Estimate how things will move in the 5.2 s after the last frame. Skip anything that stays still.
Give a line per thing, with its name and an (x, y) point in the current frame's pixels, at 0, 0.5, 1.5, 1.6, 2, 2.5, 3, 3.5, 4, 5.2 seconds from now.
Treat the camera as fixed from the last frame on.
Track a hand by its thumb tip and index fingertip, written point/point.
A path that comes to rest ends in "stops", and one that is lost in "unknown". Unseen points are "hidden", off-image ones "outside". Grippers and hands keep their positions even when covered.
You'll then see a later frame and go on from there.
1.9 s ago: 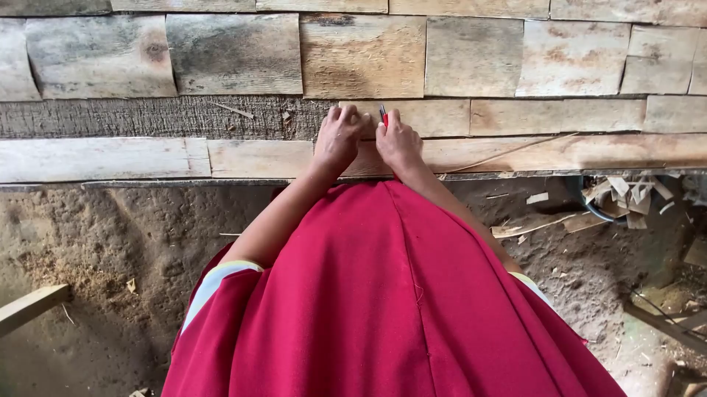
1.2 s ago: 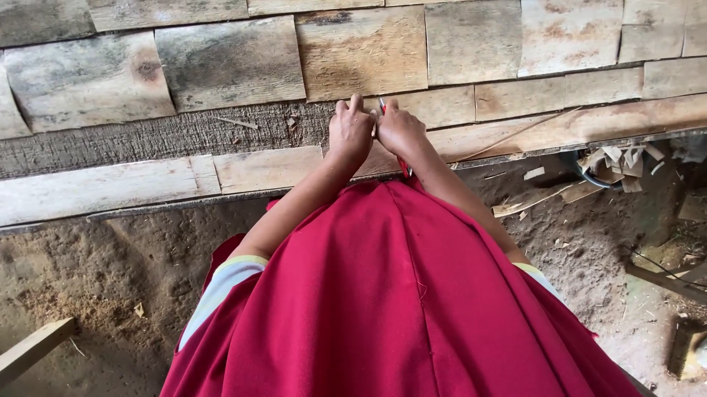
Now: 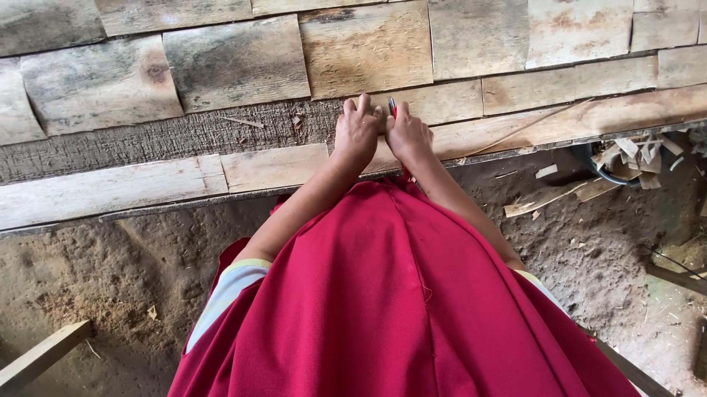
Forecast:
red utility knife: (393, 111) (390, 108) (392, 137) (392, 139) (396, 140) (406, 113) (408, 114) (407, 114) (407, 116) (398, 113)
small square veneer offcut: hidden hidden hidden hidden hidden (368, 112) (365, 115) (372, 114) (365, 123) (361, 127)
left hand: (377, 122)/(377, 114) (374, 122)/(378, 114) (374, 123)/(374, 121) (375, 121)/(373, 120) (372, 119)/(373, 116) (369, 139)/(379, 114) (358, 116)/(343, 101) (372, 109)/(364, 97) (361, 128)/(346, 111) (366, 135)/(350, 116)
right hand: (390, 117)/(398, 117) (387, 113)/(394, 113) (401, 146)/(399, 143) (403, 152)/(399, 147) (396, 150)/(398, 148) (403, 129)/(405, 107) (405, 128)/(408, 111) (405, 130)/(408, 112) (399, 133)/(408, 114) (395, 132)/(405, 113)

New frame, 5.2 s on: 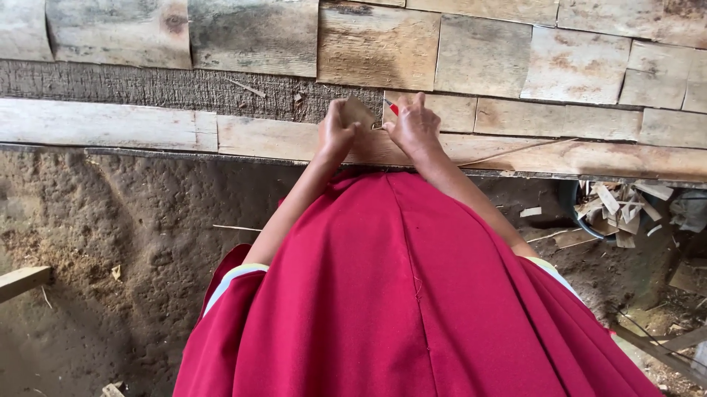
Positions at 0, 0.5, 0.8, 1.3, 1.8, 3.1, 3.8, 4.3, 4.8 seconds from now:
red utility knife: (394, 109) (397, 108) (400, 108) (401, 107) (404, 107) (390, 132) (391, 132) (392, 131) (363, 114)
small square veneer offcut: (357, 115) hidden hidden hidden hidden hidden hidden (349, 132) (346, 120)
left hand: (360, 124)/(348, 102) (337, 116)/(372, 74) (363, 131)/(368, 126) (374, 135)/(374, 126) (366, 132)/(367, 128) (370, 130)/(369, 125) (372, 129)/(369, 121) (371, 111)/(371, 114) (328, 115)/(330, 116)
right hand: (388, 127)/(401, 111) (393, 121)/(401, 103) (397, 121)/(403, 109) (398, 119)/(405, 108) (398, 117)/(406, 106) (389, 142)/(396, 139) (385, 122)/(396, 140) (390, 138)/(395, 137) (346, 136)/(369, 118)

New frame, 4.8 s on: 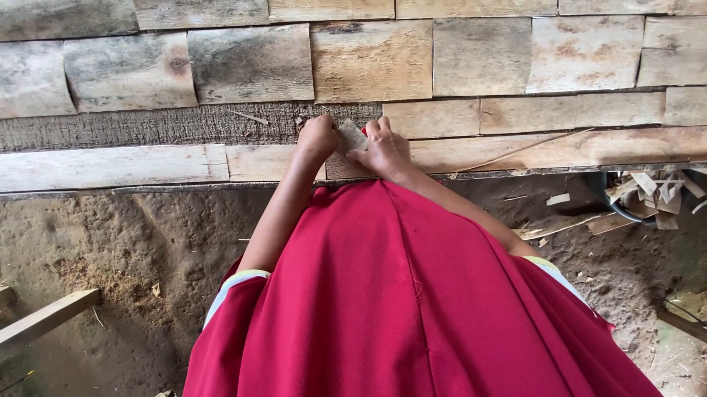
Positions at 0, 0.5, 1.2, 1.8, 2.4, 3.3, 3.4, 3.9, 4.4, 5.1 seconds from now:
red utility knife: (366, 131) (388, 127) (543, 163) (636, 197) outside outside outside outside outside outside
small square veneer offcut: (350, 137) (361, 128) (517, 149) (612, 183) outside hidden hidden hidden hidden hidden
long thin wood sliver: (524, 149) (524, 149) (542, 147) (555, 145) outside hidden hidden hidden hidden hidden
left hand: (333, 132)/(335, 133) (348, 124)/(349, 114) (484, 131)/(480, 134) (503, 163)/(495, 149) outside outside outside outside outside outside
right hand: (350, 155)/(371, 134) (369, 135)/(378, 127) (529, 151)/(536, 153) (624, 187)/(628, 187) outside outside outside outside outside outside

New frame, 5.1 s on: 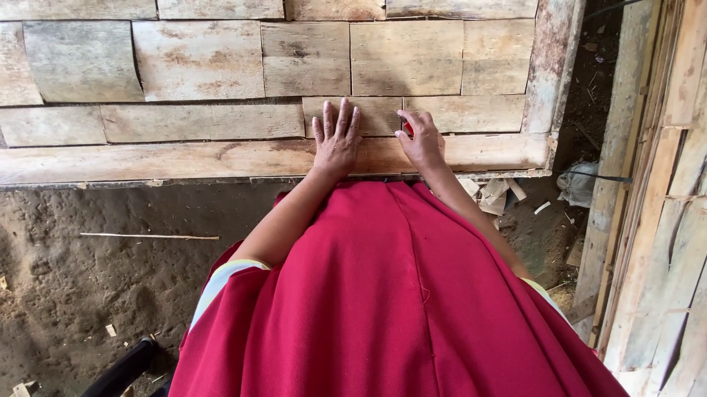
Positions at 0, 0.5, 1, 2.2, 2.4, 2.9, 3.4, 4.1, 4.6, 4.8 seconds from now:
red utility knife: (408, 128) (419, 130) (473, 120) (471, 105) (388, 116) (292, 119) (292, 120) (267, 92) (230, 46) (234, 46)
left hand: (361, 139)/(358, 110) (361, 141)/(359, 110) (413, 151)/(421, 122) (403, 138)/(410, 106) (333, 138)/(327, 103) (230, 142)/(212, 115) (225, 138)/(211, 110) (213, 112)/(198, 85) (202, 61)/(186, 29) (208, 65)/(191, 31)
right hand: (398, 134)/(399, 113) (409, 131)/(413, 109) (464, 116)/(478, 116) (463, 109)/(472, 105) (380, 121)/(387, 115) (287, 140)/(291, 114) (286, 137)/(290, 110) (263, 108)/(265, 87) (224, 68)/(230, 42) (228, 70)/(232, 41)

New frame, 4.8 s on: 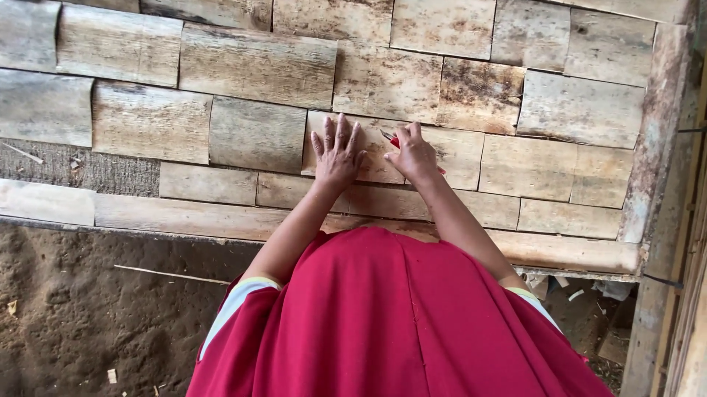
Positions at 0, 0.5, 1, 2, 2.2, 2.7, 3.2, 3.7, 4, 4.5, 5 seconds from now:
red utility knife: (397, 142) (396, 144) (396, 146) (439, 148) (438, 149) (442, 152) (380, 203) (346, 204) (345, 201) (335, 199) (259, 198)
left hand: (366, 152)/(358, 124) (367, 154)/(359, 125) (367, 154)/(359, 126) (406, 181)/(414, 152) (405, 181)/(414, 153) (402, 177)/(408, 147) (339, 199)/(337, 167) (314, 203)/(290, 183) (315, 203)/(292, 183) (288, 200)/(262, 183) (233, 202)/(209, 175)
right hand: (385, 159)/(395, 138) (386, 158)/(394, 137) (386, 160)/(395, 139) (426, 162)/(437, 139) (426, 163)/(436, 142) (430, 160)/(441, 143) (375, 210)/(379, 196) (341, 210)/(341, 192) (341, 210)/(342, 192) (330, 208)/(331, 193) (253, 207)/(253, 185)

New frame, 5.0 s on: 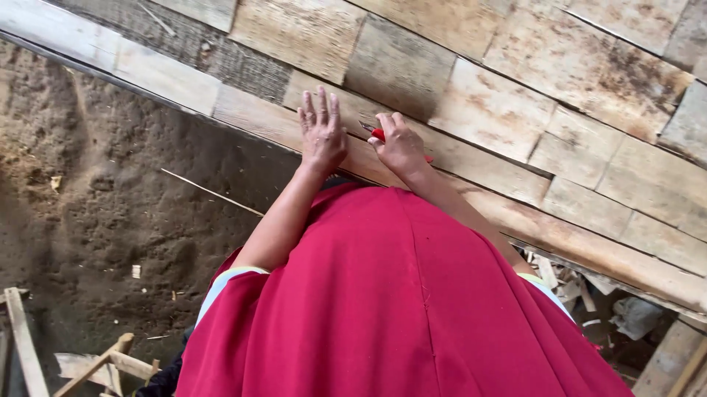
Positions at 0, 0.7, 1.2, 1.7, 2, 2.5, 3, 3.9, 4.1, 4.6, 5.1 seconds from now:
red utility knife: (379, 135) (367, 118) (451, 140) (594, 180) (616, 206) (664, 258) outside outside outside outside outside
left hand: (345, 132)/(334, 96) (342, 130)/(346, 91) (432, 146)/(454, 109) (566, 203)/(602, 178) (603, 221)/(626, 211) (612, 252)/(616, 249) (648, 311)/(654, 303) (642, 299)/(626, 290) (628, 290)/(612, 277) outside outside
right hand: (371, 141)/(377, 120) (362, 129)/(370, 111) (445, 146)/(456, 129) (585, 191)/(605, 172) (605, 215)/(625, 201) (649, 263)/(681, 252) (702, 323)/outside outside outside outside outside

